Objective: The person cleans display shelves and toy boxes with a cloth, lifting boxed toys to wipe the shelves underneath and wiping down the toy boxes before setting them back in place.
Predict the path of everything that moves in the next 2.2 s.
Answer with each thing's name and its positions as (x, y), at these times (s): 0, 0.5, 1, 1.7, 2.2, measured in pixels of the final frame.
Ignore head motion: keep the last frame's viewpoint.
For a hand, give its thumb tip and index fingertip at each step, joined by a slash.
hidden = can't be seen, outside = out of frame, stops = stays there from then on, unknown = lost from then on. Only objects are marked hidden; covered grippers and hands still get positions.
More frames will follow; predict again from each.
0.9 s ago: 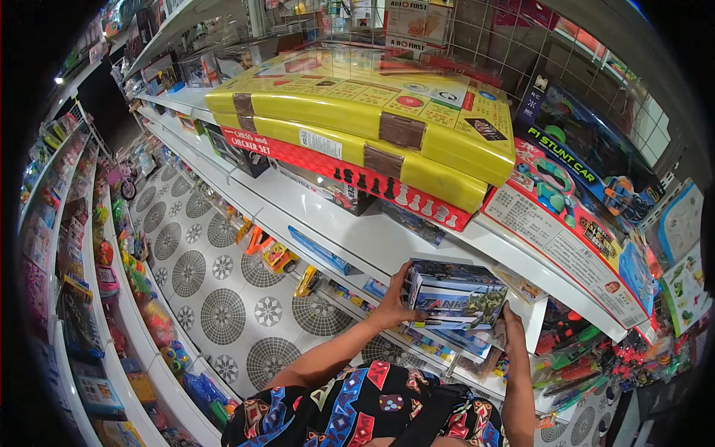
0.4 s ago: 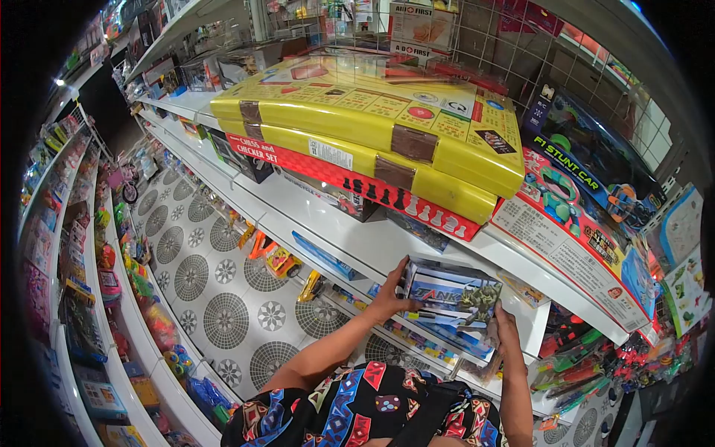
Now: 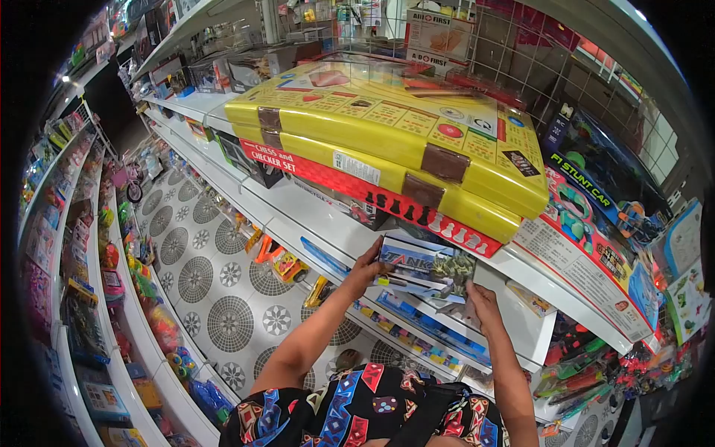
toy tank box: (425, 269) (410, 257) (404, 263) (393, 261) (392, 256)
small grey cleaning cloth: (471, 312) (444, 297) (442, 295) (472, 294) (553, 350)
left hand: (385, 266)/(382, 238) (368, 242)/(379, 235) (371, 236)/(381, 239) (370, 230)/(377, 236) (376, 307)/(379, 305)
right hand: (467, 283)/(460, 294) (445, 272)/(441, 282) (446, 272)/(442, 273) (470, 293)/(482, 280) (558, 348)/(562, 346)

